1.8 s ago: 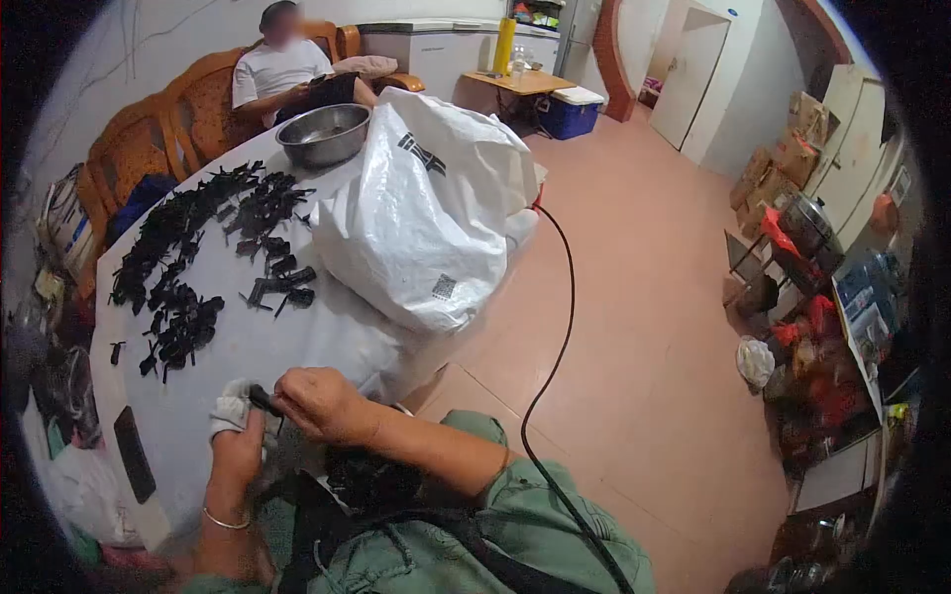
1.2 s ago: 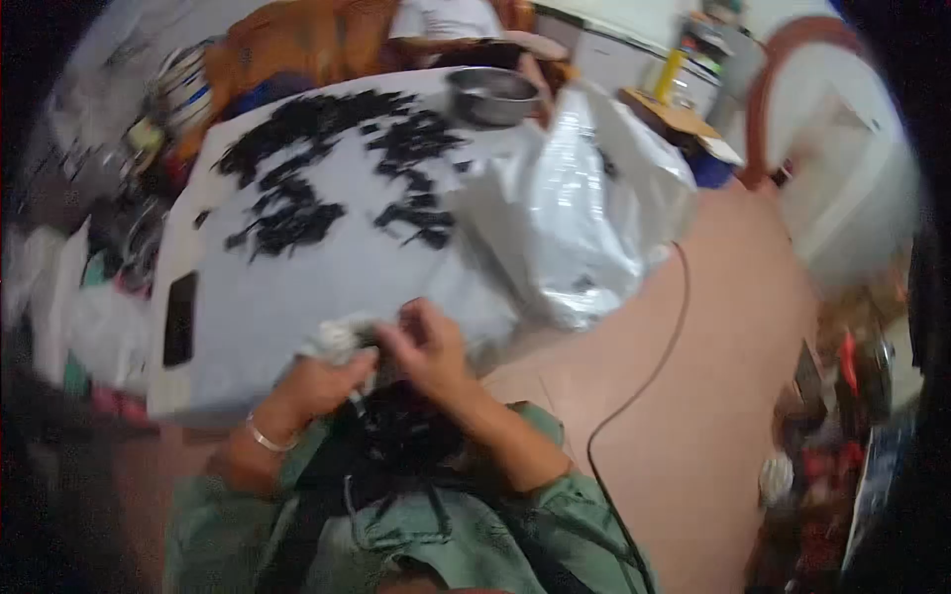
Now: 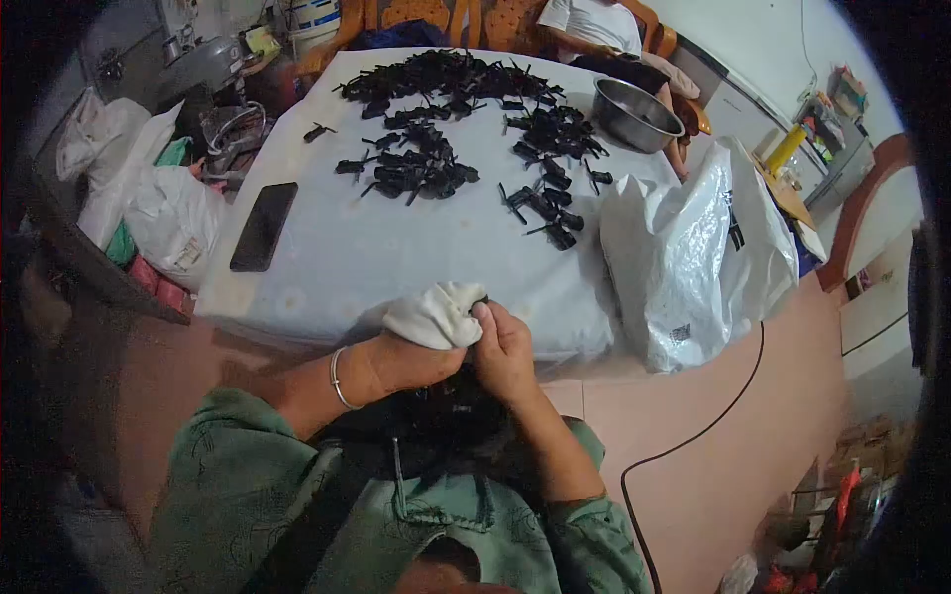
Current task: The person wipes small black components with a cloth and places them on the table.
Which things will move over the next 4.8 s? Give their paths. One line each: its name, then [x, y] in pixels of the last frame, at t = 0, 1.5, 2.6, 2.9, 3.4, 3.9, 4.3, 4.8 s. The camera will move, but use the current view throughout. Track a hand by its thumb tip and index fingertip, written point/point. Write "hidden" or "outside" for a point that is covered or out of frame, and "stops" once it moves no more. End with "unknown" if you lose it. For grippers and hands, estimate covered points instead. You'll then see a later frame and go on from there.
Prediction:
white cloth glove: [435, 315] [427, 311] [438, 301] [432, 323] [559, 163] [467, 210] [411, 258] [432, 277]
small black plastic component: [480, 304] [468, 300] [472, 299] [469, 321] hidden hidden hidden hidden
small bunch of black plastic components: [548, 212] [548, 212] [548, 212] [548, 212] [561, 223] [477, 272] [458, 235] [458, 235]
small thin metal tool: hidden hidden hidden hidden [494, 307] [541, 290] hidden hidden
left hand: [468, 327]/[469, 316] [465, 313]/[475, 291] [469, 325]/[478, 292] [462, 341]/[469, 310] [592, 206]/[578, 184] [510, 227]/[504, 214] [444, 263]/[457, 259] [464, 300]/[469, 290]
right hand: [477, 306]/[470, 323] [472, 305]/[465, 327] [474, 314]/[473, 332] [478, 322]/[482, 346] [493, 314]/[499, 333] [524, 298]/[539, 299] [482, 306]/[500, 299] [483, 296]/[482, 306]

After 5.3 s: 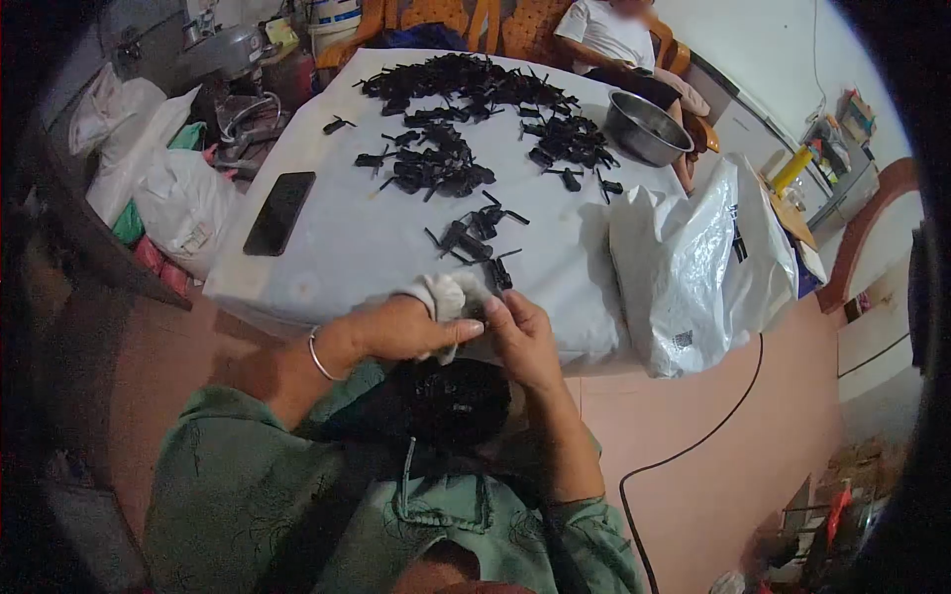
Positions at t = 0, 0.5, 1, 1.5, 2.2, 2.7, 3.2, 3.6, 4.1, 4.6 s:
white cloth glove: [444, 297] [435, 311] [426, 317] [425, 302] [442, 313] [423, 314] [419, 281] [442, 315] [436, 312] [430, 320]
small black plastic component: [480, 304] [471, 314] [465, 311] [455, 294] [470, 308] [446, 304] hidden hidden hidden hidden
small black plastic component: [499, 273] [499, 273] [499, 273] [499, 273] [499, 273] [499, 273] [503, 275] [478, 331] [475, 319] [470, 313]
left hand: [471, 320]/[478, 305] [472, 328]/[479, 307] [467, 324]/[469, 307] [454, 308]/[460, 283] [470, 338]/[477, 315] [454, 324]/[456, 307] [460, 293]/[475, 273] [469, 345]/[479, 332] [473, 328]/[481, 314] [466, 328]/[473, 307]
right hand: [489, 297]/[487, 317] [484, 310]/[493, 318] [472, 312]/[467, 334] [475, 329]/[476, 325] [473, 320]/[473, 340] [454, 309]/[450, 332] [497, 296]/[520, 282] [479, 337]/[484, 334] [487, 313]/[496, 324] [475, 315]/[459, 330]

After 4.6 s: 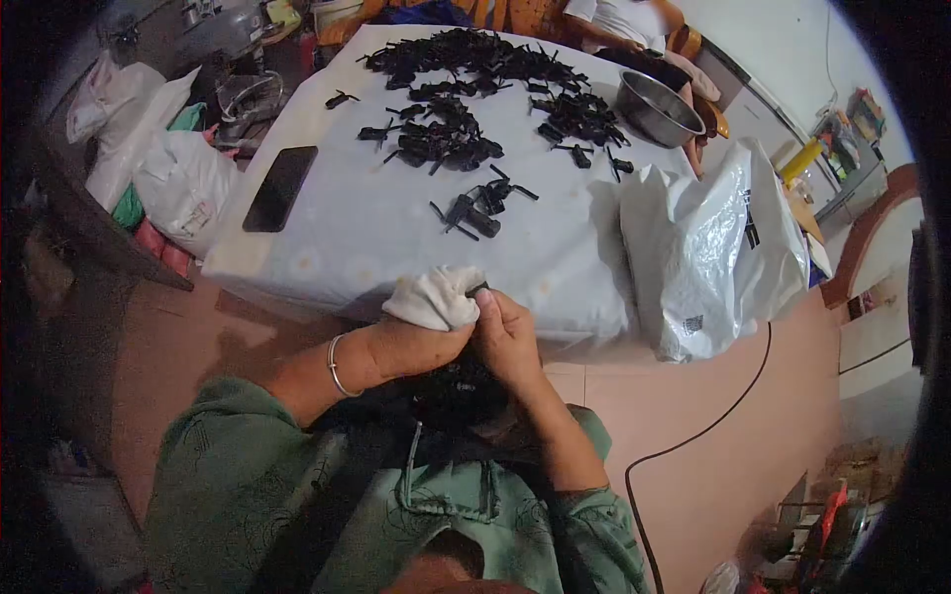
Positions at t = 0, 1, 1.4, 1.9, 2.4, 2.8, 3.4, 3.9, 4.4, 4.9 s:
white cloth glove: [435, 297] [443, 289] [418, 303] [372, 260] [414, 270] [429, 282] [416, 261] [439, 286] [395, 280] [418, 285]
small black plastic component: [477, 290] [475, 283] [450, 293] hidden hidden hidden hidden hidden hidden hidden
small black plastic component: [483, 223] [483, 223] [483, 223] [479, 247] [462, 268] [471, 279] [443, 255] [469, 283] hidden hidden
small black plastic component: [459, 209] [459, 209] [459, 209] [459, 209] [459, 209] [459, 209] [459, 209] [459, 209] [459, 209] [448, 251]
left hand: [473, 305]/[480, 284] [471, 307]/[481, 282] [454, 318]/[452, 306] [405, 259]/[416, 259] [453, 281]/[461, 268] [467, 298]/[476, 271] [450, 278]/[452, 250] [467, 307]/[476, 288] [437, 298]/[445, 274] [425, 247]/[439, 248]
right hand: [482, 292]/[465, 308] [474, 299]/[478, 316] [460, 298]/[463, 318] [476, 255]/[484, 257] [465, 294]/[477, 293] [475, 292]/[476, 308] [474, 311]/[475, 306] [474, 298]/[478, 314] [472, 257]/[493, 264] [473, 294]/[479, 290]

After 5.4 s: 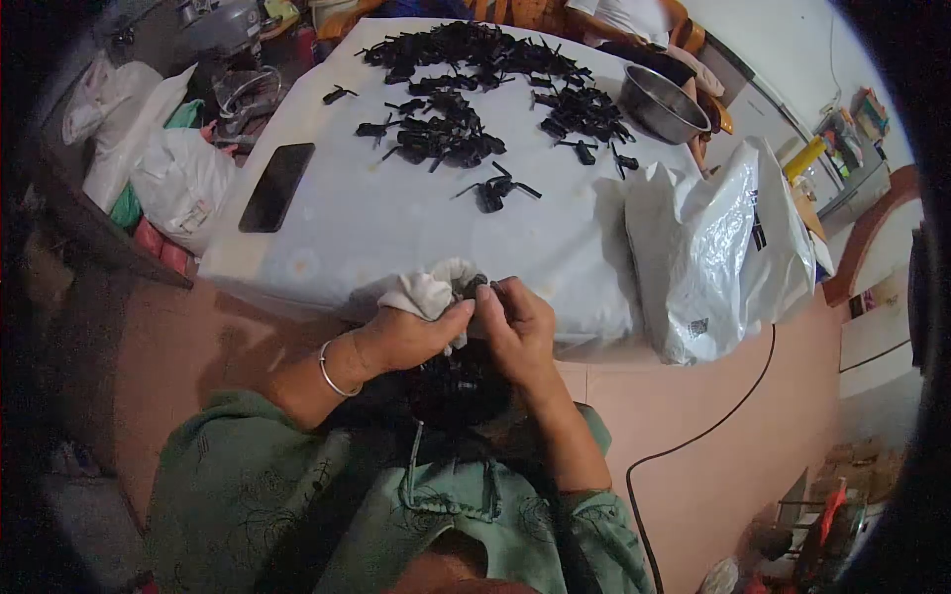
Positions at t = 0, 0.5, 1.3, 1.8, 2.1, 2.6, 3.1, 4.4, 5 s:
white cloth glove: [426, 291] [426, 293] [440, 289] [399, 180] [416, 94] [457, 170] [419, 194] [455, 301] [452, 309]
small black plastic component: hidden hidden hidden hidden hidden [521, 242] [527, 251] [498, 312] [499, 308]
large bunch of black plastic components: [443, 134] [443, 134] [443, 134] [443, 134] [448, 137] [508, 208] [490, 205] stops
left hand: [468, 306]/[474, 284] [466, 301]/[471, 276] [472, 308]/[480, 285] [448, 202]/[443, 174] [451, 103]/[440, 88] [497, 188]/[491, 169] [455, 210]/[466, 200] [492, 326]/[503, 297] [494, 324]/[497, 306]
right hand: [481, 292]/[488, 304] [477, 295]/[474, 315] [476, 300]/[481, 317] [529, 283]/[529, 300] [510, 279]/[517, 291] [556, 267]/[565, 280] [523, 260]/[543, 259] [513, 314]/[524, 316] [499, 310]/[499, 327]

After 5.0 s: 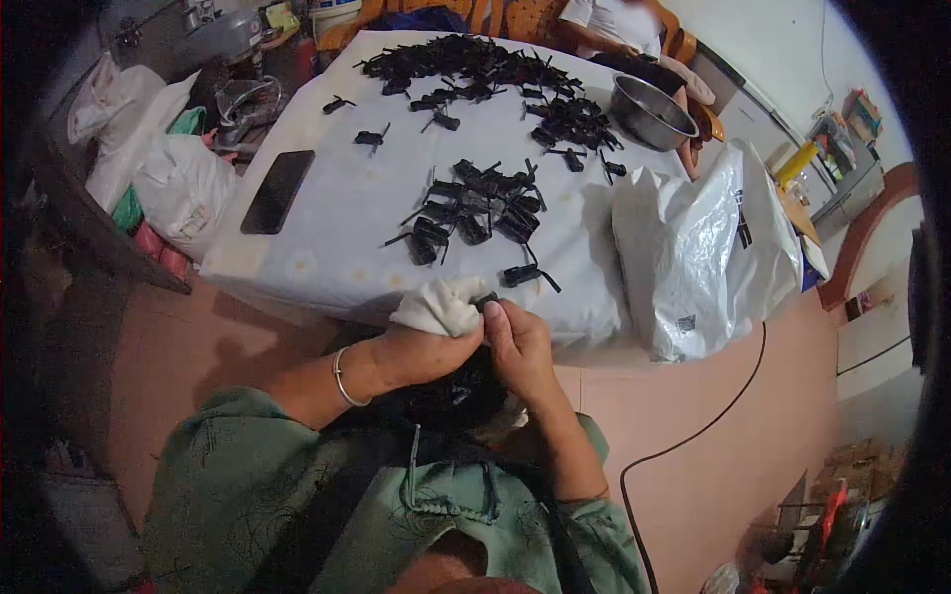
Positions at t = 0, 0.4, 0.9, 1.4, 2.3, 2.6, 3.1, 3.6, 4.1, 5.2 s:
white cloth glove: [441, 304] [426, 282] [449, 302] [447, 308] [445, 305] [430, 296] [433, 303] [420, 293] [432, 302] [435, 305]
small black plastic component: [486, 303] [464, 278] [484, 307] [478, 304] hidden hidden hidden hidden hidden hidden
small black plastic component: [520, 275] [520, 275] [520, 275] [520, 275] [479, 309] [477, 298] [474, 297] [463, 292] [465, 306] [469, 303]
left hand: [482, 318]/[485, 302] [469, 300]/[470, 274] [480, 324]/[492, 302] [479, 329]/[480, 317] [480, 324]/[491, 309] [471, 309]/[478, 284] [472, 315]/[469, 307] [464, 312]/[465, 279] [457, 310]/[472, 293] [466, 322]/[475, 303]
right hand: [487, 306]/[487, 323] [490, 311]/[488, 308] [489, 313]/[496, 315] [481, 311]/[484, 327] [492, 305]/[493, 300] [472, 313]/[489, 312] [475, 301]/[477, 322] [486, 306]/[478, 311] [475, 320]/[480, 309] [470, 316]/[473, 330]

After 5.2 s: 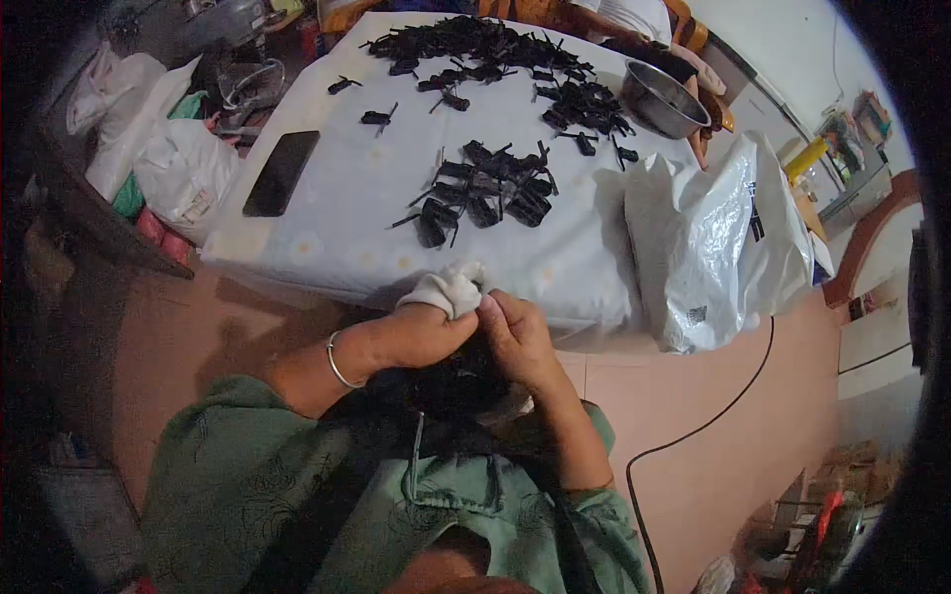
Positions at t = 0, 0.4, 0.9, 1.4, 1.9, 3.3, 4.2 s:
white cloth glove: [444, 290] [430, 285] [433, 293] [428, 293] [427, 301] [436, 266] [441, 298]
small black plastic component: [480, 288] [471, 284] [484, 308] [478, 307] [470, 312] hidden hidden
small black plastic component: [444, 215] [444, 215] [444, 215] [444, 215] [444, 215] [492, 260] [488, 294]
left hand: [477, 308]/[486, 288] [472, 295]/[481, 257] [469, 317]/[481, 283] [468, 319]/[481, 285] [467, 321]/[476, 292] [486, 284]/[489, 247] [483, 303]/[481, 294]
right hand: [481, 301]/[483, 316] [494, 293]/[492, 292] [487, 314]/[480, 298] [486, 311]/[474, 298] [487, 319]/[479, 309] [474, 309]/[475, 322] [493, 292]/[480, 312]

